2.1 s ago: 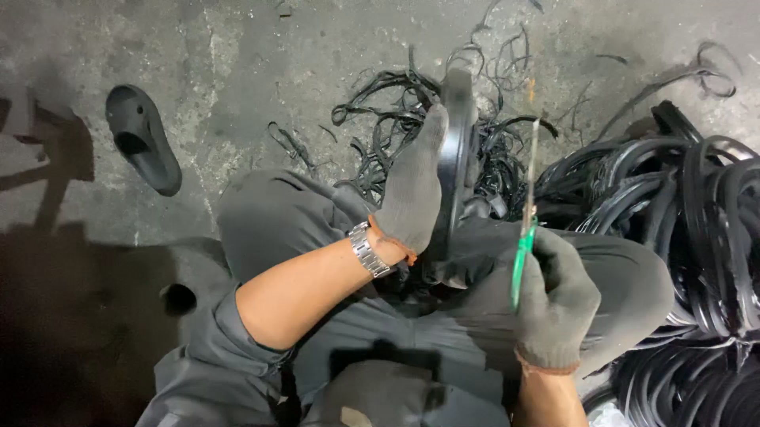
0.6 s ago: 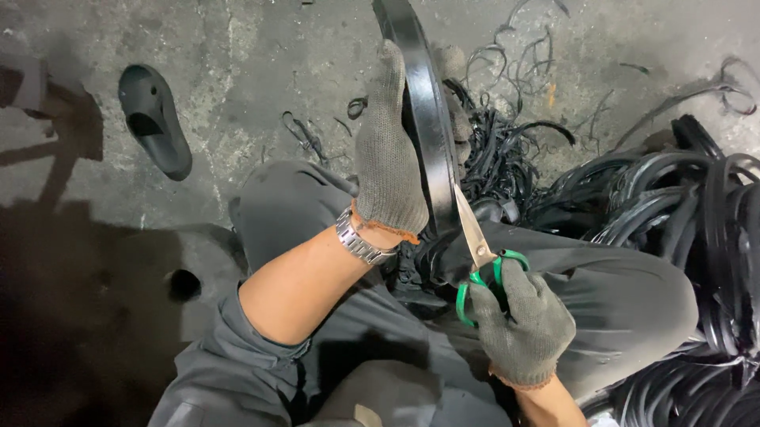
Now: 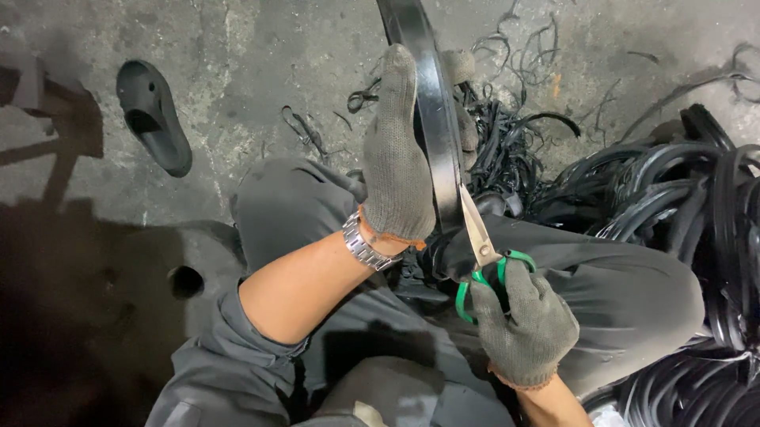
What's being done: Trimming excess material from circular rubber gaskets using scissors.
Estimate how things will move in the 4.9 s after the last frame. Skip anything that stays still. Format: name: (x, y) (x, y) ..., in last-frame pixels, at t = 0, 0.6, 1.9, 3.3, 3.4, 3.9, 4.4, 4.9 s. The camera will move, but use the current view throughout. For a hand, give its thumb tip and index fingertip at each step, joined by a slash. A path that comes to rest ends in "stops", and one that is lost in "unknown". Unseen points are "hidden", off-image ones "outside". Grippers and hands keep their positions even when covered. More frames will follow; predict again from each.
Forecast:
black rubber ring gasket: (435, 116) (451, 126) (455, 129) (454, 110) (451, 110) (450, 120) stops
green-handled scissors: (484, 253) (491, 250) (497, 235) (521, 232) (504, 252) (478, 261) stops
left hand: (399, 62)/(457, 76) (425, 90)/(461, 109) (457, 129)/(476, 140) (427, 51)/(484, 86) (418, 55)/(477, 88) (414, 55)/(483, 78) (424, 68)/(476, 74) (424, 68)/(488, 79)
right hand: (474, 280)/(508, 257) (479, 279)/(511, 255) (486, 270)/(508, 252) (505, 269)/(525, 241) (501, 284)/(517, 256) (468, 294)/(498, 269) (470, 290)/(501, 270) (465, 286)/(498, 267)

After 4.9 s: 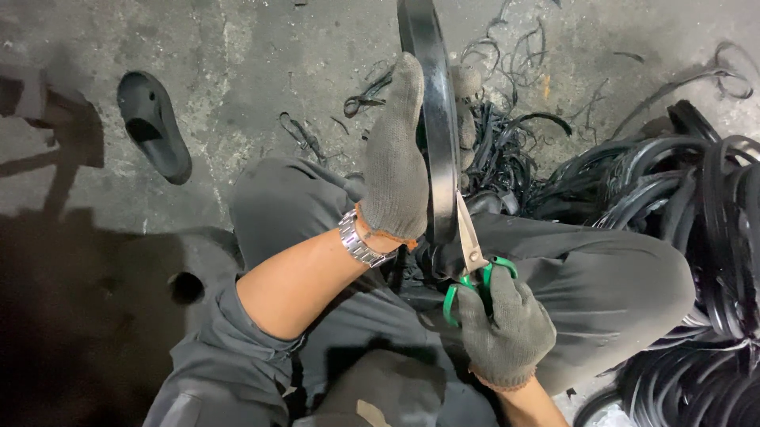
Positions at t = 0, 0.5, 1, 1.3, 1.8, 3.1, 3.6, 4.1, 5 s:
black rubber ring gasket: (437, 125) (443, 128) (443, 127) (443, 128) (443, 131) (454, 143) (438, 137) (440, 137) (449, 140)
left hand: (403, 73)/(469, 80) (417, 78)/(474, 95) (420, 81)/(471, 100) (423, 83)/(470, 95) (438, 96)/(472, 122) (435, 86)/(484, 116) (405, 70)/(454, 109) (422, 86)/(456, 102) (424, 77)/(467, 123)
right hand: (459, 285)/(491, 266) (460, 288)/(493, 268) (461, 290)/(494, 266) (459, 287)/(491, 263) (465, 281)/(497, 257) (477, 291)/(494, 269) (464, 294)/(491, 272) (459, 294)/(489, 270) (471, 292)/(496, 270)

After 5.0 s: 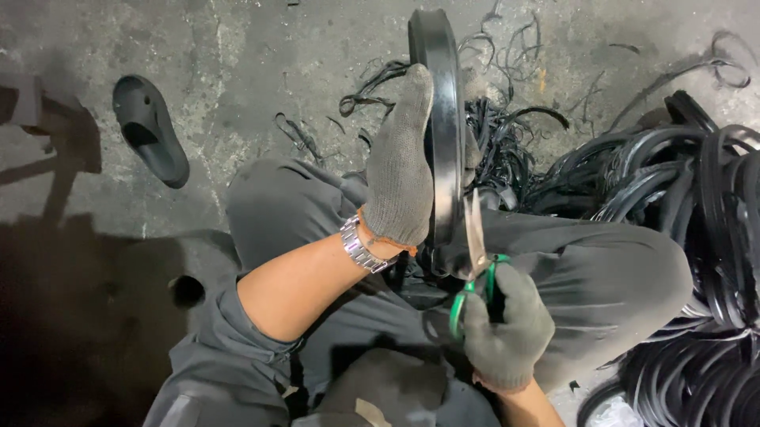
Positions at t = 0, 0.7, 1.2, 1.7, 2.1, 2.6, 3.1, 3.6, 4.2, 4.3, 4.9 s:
green-handled scissors: (479, 263) (471, 255) (474, 253) (479, 239) (588, 188) (484, 265) (471, 265) stops
left hand: (417, 74)/(462, 119) (416, 67)/(458, 115) (428, 82)/(460, 112) (429, 81)/(473, 98) (447, 116)/(497, 131) (434, 90)/(478, 111) (412, 80)/(457, 111) (411, 81)/(456, 105) (409, 87)/(455, 104) (409, 87)/(458, 105) (415, 89)/(459, 120)
right hand: (470, 289)/(494, 266) (453, 282)/(487, 266) (454, 284)/(487, 267) (463, 274)/(498, 252) (608, 217)/(561, 200) (480, 294)/(496, 273) (461, 294)/(489, 274) (466, 289)/(495, 272) (461, 290)/(491, 274) stops

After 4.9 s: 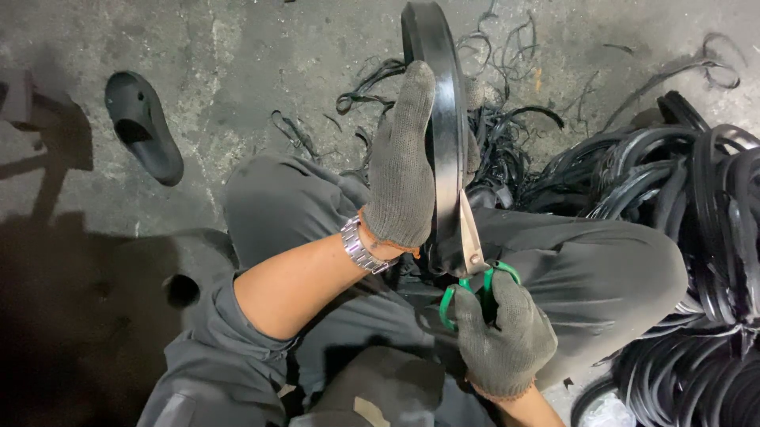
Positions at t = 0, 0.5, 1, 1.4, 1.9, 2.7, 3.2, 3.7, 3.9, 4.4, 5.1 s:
green-handled scissors: (475, 260) (481, 253) (523, 232) (479, 251) (474, 247) (483, 262) (477, 263) (478, 253) (483, 257) (475, 258) (530, 224)
left hand: (420, 84)/(463, 116) (434, 74)/(491, 105) (428, 88)/(491, 114) (435, 86)/(478, 109) (412, 79)/(465, 112) (423, 64)/(470, 103) (412, 57)/(468, 101) (414, 63)/(465, 96) (399, 61)/(463, 100) (403, 59)/(460, 97) (426, 74)/(484, 114)
right hand: (456, 286)/(492, 274) (465, 280)/(500, 266) (516, 263)/(526, 242) (469, 280)/(497, 261) (457, 273)/(490, 255) (477, 286)/(501, 267) (467, 290)/(496, 274) (467, 280)/(498, 265) (474, 283)/(502, 267) (467, 283)/(494, 269) (517, 253)/(509, 237)

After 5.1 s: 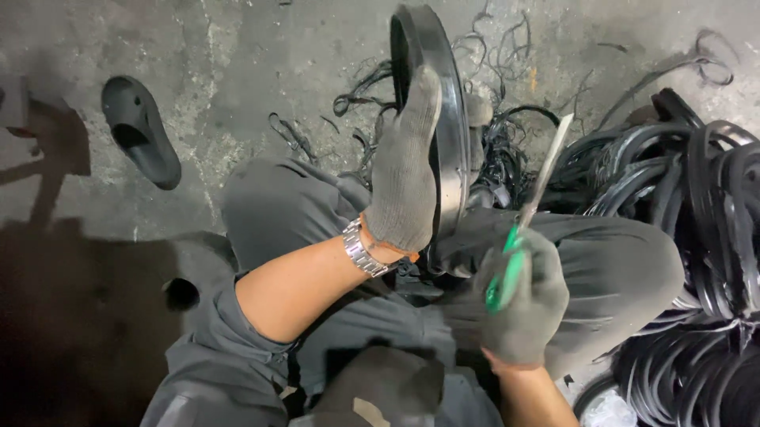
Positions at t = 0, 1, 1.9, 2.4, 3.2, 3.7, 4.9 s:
black rubber ring gasket: (442, 134) (445, 126) (446, 124) (449, 126) (463, 139) (426, 125) (426, 120)
green-handled scissors: (524, 222) (477, 244) (482, 245) (487, 235) (517, 195) (500, 218) (470, 243)
left hand: (421, 71)/(478, 112) (435, 85)/(476, 118) (434, 87)/(475, 107) (448, 91)/(490, 109) (439, 120)/(496, 121) (387, 53)/(453, 82) (377, 35)/(440, 72)
right hand: (511, 250)/(503, 235) (463, 274)/(494, 258) (469, 274)/(500, 257) (473, 268)/(507, 252) (476, 232)/(498, 206) (503, 242)/(480, 230) (462, 269)/(487, 247)

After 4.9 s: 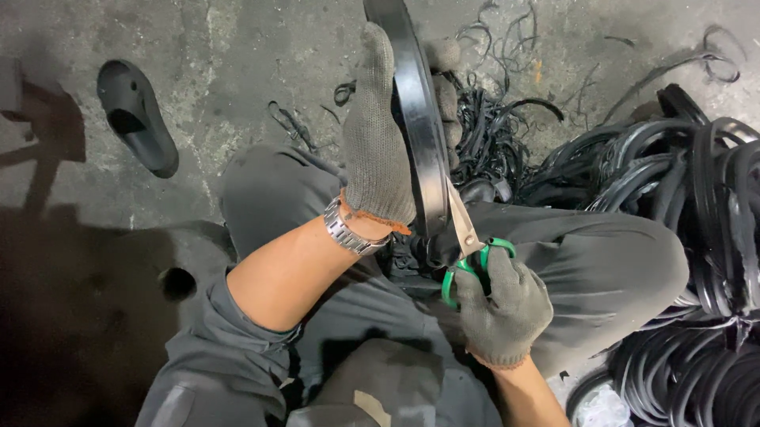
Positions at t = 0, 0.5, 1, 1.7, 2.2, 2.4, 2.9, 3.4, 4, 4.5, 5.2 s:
black rubber ring gasket: (422, 119) (417, 109) (420, 112) (425, 113) (425, 111) (424, 112) (446, 146) (439, 137) (427, 125) (432, 128) (437, 127)
green-handled scissors: (469, 242) (474, 250) (464, 248) (466, 245) (466, 241) (467, 239) (549, 178) (485, 258) (469, 257) (472, 252) (477, 238)
left hand: (370, 33)/(436, 70) (380, 40)/(437, 71) (374, 47)/(438, 62) (384, 57)/(442, 89) (387, 52)/(443, 99) (387, 51)/(445, 82) (429, 110)/(475, 129) (411, 79)/(465, 98) (389, 62)/(439, 98) (400, 66)/(449, 103) (414, 80)/(454, 115)
right hand: (460, 268)/(486, 246) (466, 277)/(490, 254) (455, 272)/(480, 260) (451, 271)/(478, 259) (449, 270)/(480, 252) (451, 269)/(481, 249) (539, 199)/(523, 188) (481, 286)/(496, 265) (458, 287)/(486, 269) (462, 280)/(492, 262) (465, 269)/(499, 252)

